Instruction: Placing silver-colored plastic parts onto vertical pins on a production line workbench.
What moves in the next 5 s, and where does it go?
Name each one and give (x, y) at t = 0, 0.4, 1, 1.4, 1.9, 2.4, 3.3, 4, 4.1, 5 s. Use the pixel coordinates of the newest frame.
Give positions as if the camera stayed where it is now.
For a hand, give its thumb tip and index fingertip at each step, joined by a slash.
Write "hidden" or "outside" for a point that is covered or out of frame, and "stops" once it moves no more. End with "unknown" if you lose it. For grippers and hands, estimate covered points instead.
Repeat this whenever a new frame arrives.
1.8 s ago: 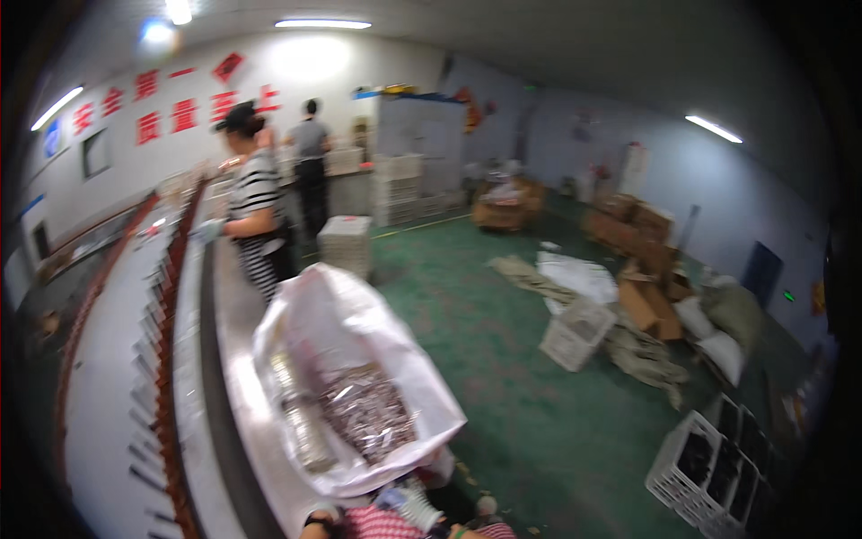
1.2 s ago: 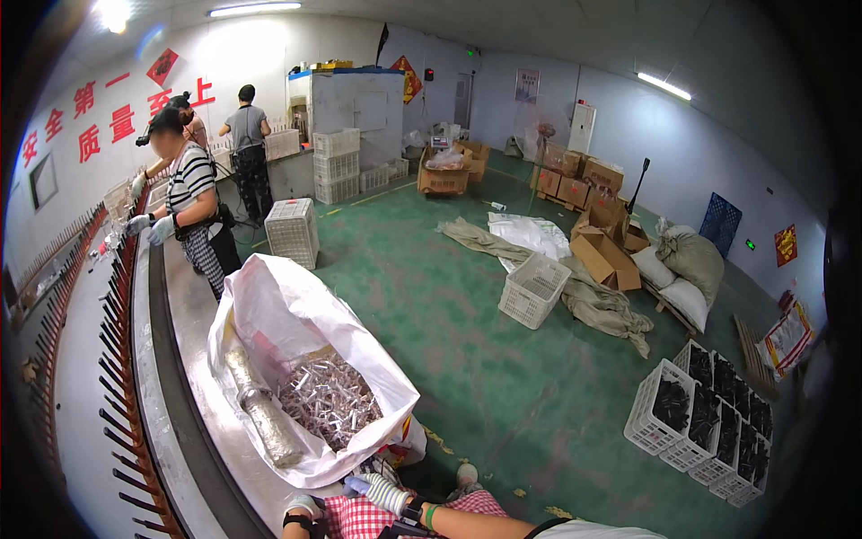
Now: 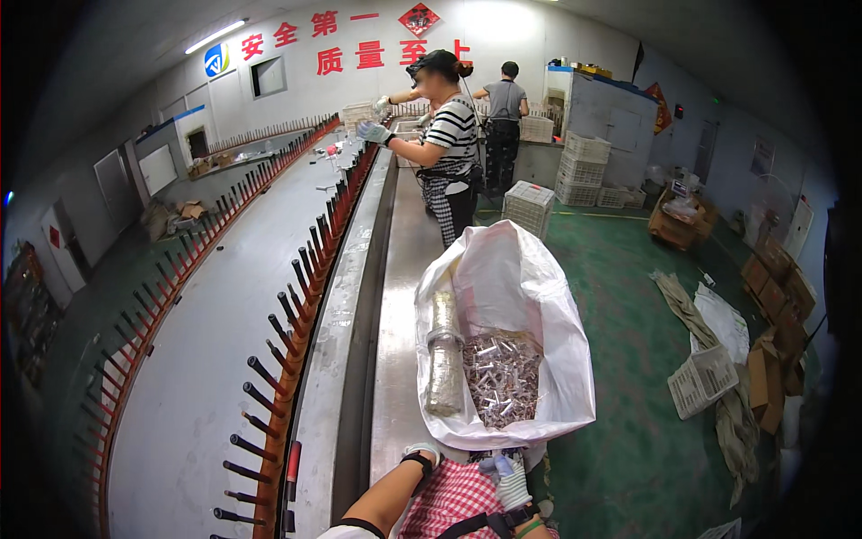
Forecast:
silver Y-shaped plastic part: hidden hidden hidden hidden hidden (306, 234) (306, 234) (268, 320) (263, 328) hidden
left hand: (428, 466)/(426, 465) (431, 462)/(429, 462) (434, 463)/(434, 461) (435, 465)/(433, 463) (432, 466)/(429, 465) (434, 466)/(431, 464) (400, 394)/(397, 388) (289, 340)/(261, 331) (285, 346)/(258, 336) (442, 351)/(449, 333)

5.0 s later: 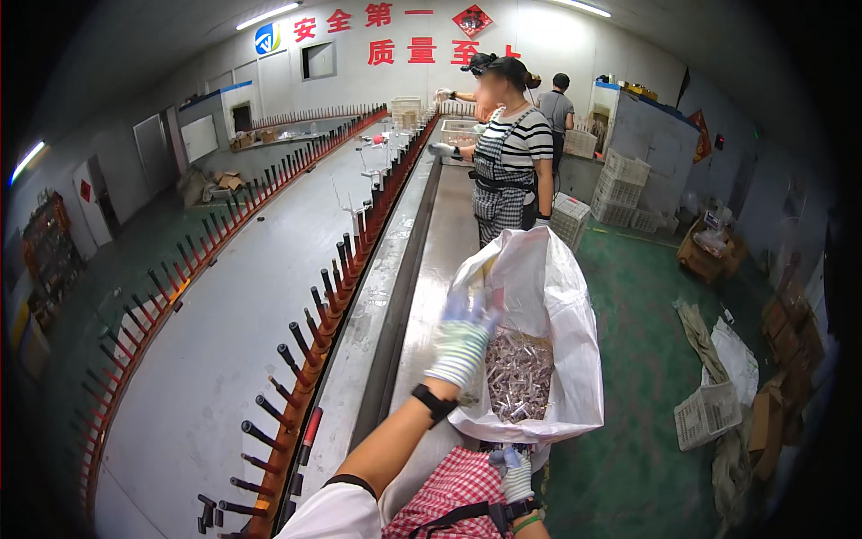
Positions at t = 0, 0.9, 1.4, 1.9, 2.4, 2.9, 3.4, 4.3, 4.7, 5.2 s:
silver Y-shaped plastic part: (354, 212) (354, 212) (304, 284) (325, 271) hidden hidden hidden hidden hidden hidden
silver Y-shaped plastic part: hidden hidden (346, 218) (346, 218) (346, 218) (295, 273) (263, 267) (535, 382) hidden hidden
silver Y-shaped plastic part: hidden hidden hidden hidden hidden (329, 206) (329, 206) (329, 206) (288, 269) (511, 366)
left hand: (478, 325)/(488, 308) (361, 313)/(343, 299) (304, 287)/(299, 279) (364, 280)/(343, 251) (460, 383)/(469, 357) (321, 290)/(294, 286) (292, 289)/(264, 271) (318, 284)/(308, 277) (289, 271)/(280, 261) (478, 382)/(493, 367)

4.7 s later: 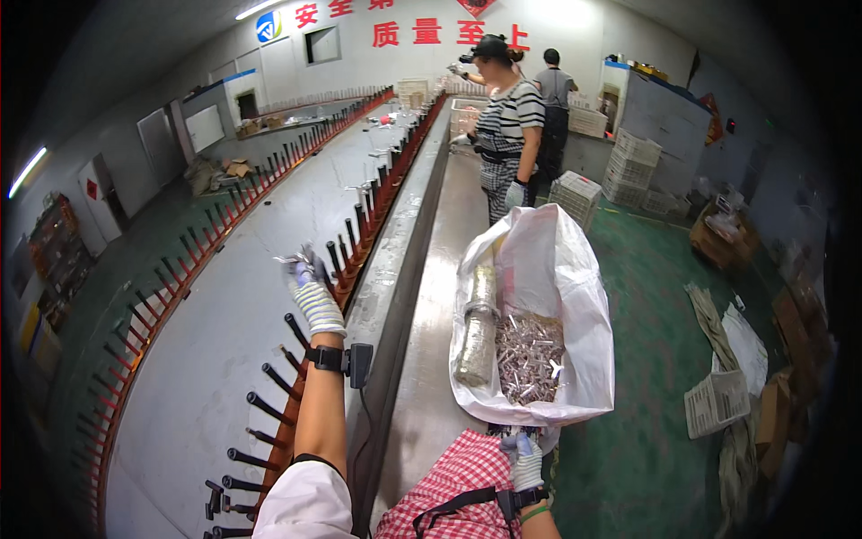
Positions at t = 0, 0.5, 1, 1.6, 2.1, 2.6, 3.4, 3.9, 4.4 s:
silver Y-shaped plastic part: (296, 260) (527, 349) hidden hidden hidden hidden hidden hidden hidden
silver Y-shaped plastic part: (364, 189) (364, 189) (364, 189) (364, 189) (362, 299) (254, 351) (264, 313) (271, 314) (298, 301)
silver Y-shaped plastic part: hidden hidden hidden hidden (347, 217) (347, 217) (347, 217) (291, 304) (312, 296)
left hand: (299, 260)/(288, 250) (493, 365)/(508, 350) (450, 428)/(439, 411) (438, 409)/(427, 391) (314, 295)/(280, 283) (333, 374)/(291, 359) (302, 306)/(293, 295) (290, 309)/(291, 307) (324, 311)/(313, 299)

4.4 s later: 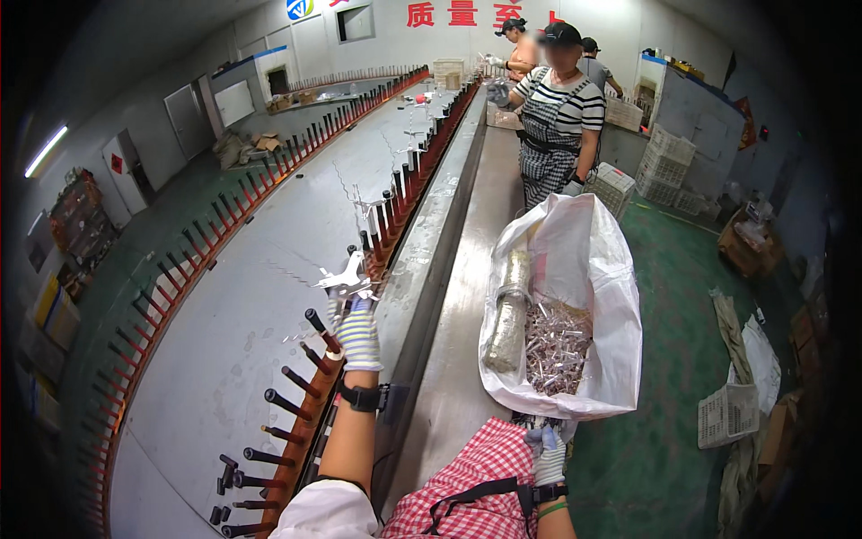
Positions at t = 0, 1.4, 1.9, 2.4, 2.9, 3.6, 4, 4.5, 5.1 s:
white woven sack of silver parts: (562, 310) (562, 310) (562, 310) (561, 300) (575, 301) (578, 293) stops
silver Y-shaped plastic part: (345, 280) (473, 260) hidden hidden hidden hidden hidden hidden hidden
silver Y-shaped plastic part: (350, 274) (394, 251) hidden hidden hidden hidden hidden hidden hidden
silver Y-shaped plastic part: hidden (360, 227) (360, 227) (360, 227) (331, 269) (384, 217) (357, 225) hidden hidden
left hand: (362, 290)/(351, 277) (418, 265)/(411, 234) (514, 377)/(530, 359) (390, 313)/(356, 285) (349, 298)/(322, 289) (388, 231)/(376, 226) (358, 222)/(354, 217) (555, 295)/(559, 273) (485, 371)/(474, 349)
right hand: (550, 429)/(536, 435) (548, 430)/(534, 434) (545, 430)/(530, 435) (629, 350)/(648, 345) (661, 345)/(655, 353) (612, 365)/(599, 364) (505, 400)/(489, 402) (511, 405)/(496, 405) (514, 401)/(497, 397)

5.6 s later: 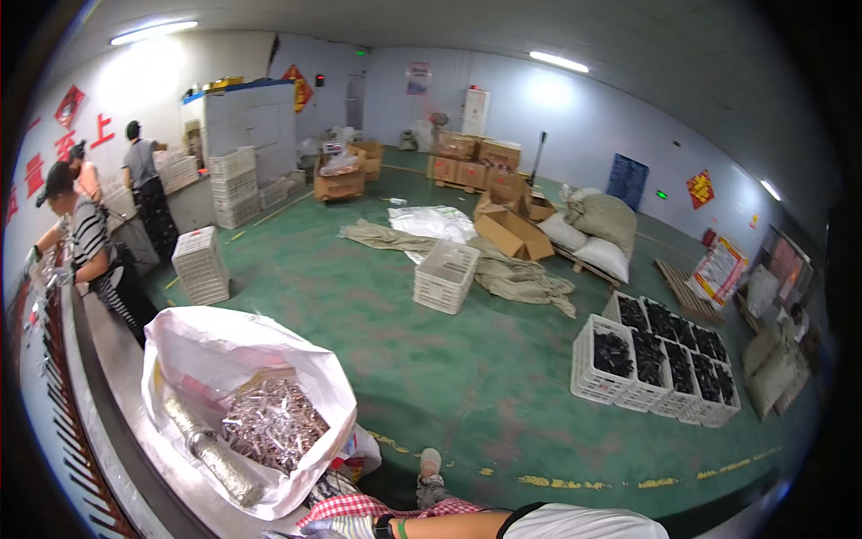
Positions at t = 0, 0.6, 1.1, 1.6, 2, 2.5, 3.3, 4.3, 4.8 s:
right hand: (314, 526)/outside (318, 518)/(311, 531) (320, 513)/(312, 527) (318, 515)/(310, 529) (318, 516)/(310, 529) (316, 517)/(310, 528) (320, 513)/(313, 526) (321, 517)/(313, 528) (327, 514)/(319, 525)

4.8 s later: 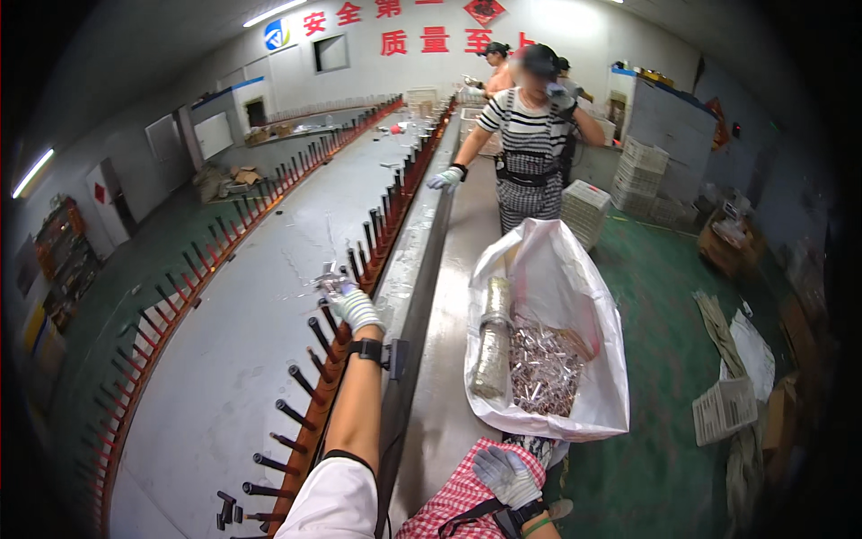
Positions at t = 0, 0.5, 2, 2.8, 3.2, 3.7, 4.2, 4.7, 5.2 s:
silver Y-shaped plastic part: (331, 280) (495, 257) hidden hidden hidden hidden hidden hidden hidden
silver Y-shaped plastic part: hidden hidden hidden hidden (402, 184) (402, 184) (402, 184) (402, 184) (273, 350)
left hand: (355, 279)/(342, 277) (496, 274)/(493, 254) (467, 394)/(459, 379) (468, 392)/(461, 375) (465, 393)/(457, 376) (466, 393)/(456, 377) (442, 370)/(424, 355) (347, 341)/(307, 336) (281, 354)/(271, 346)
right hand: (520, 452)/(501, 450) (515, 450)/(493, 449) (535, 361)/(538, 350) (617, 356)/(620, 349) (585, 368)/(586, 357) (594, 353)/(601, 347) (546, 419)/(535, 417) (487, 444)/(475, 446) (489, 448)/(476, 448)

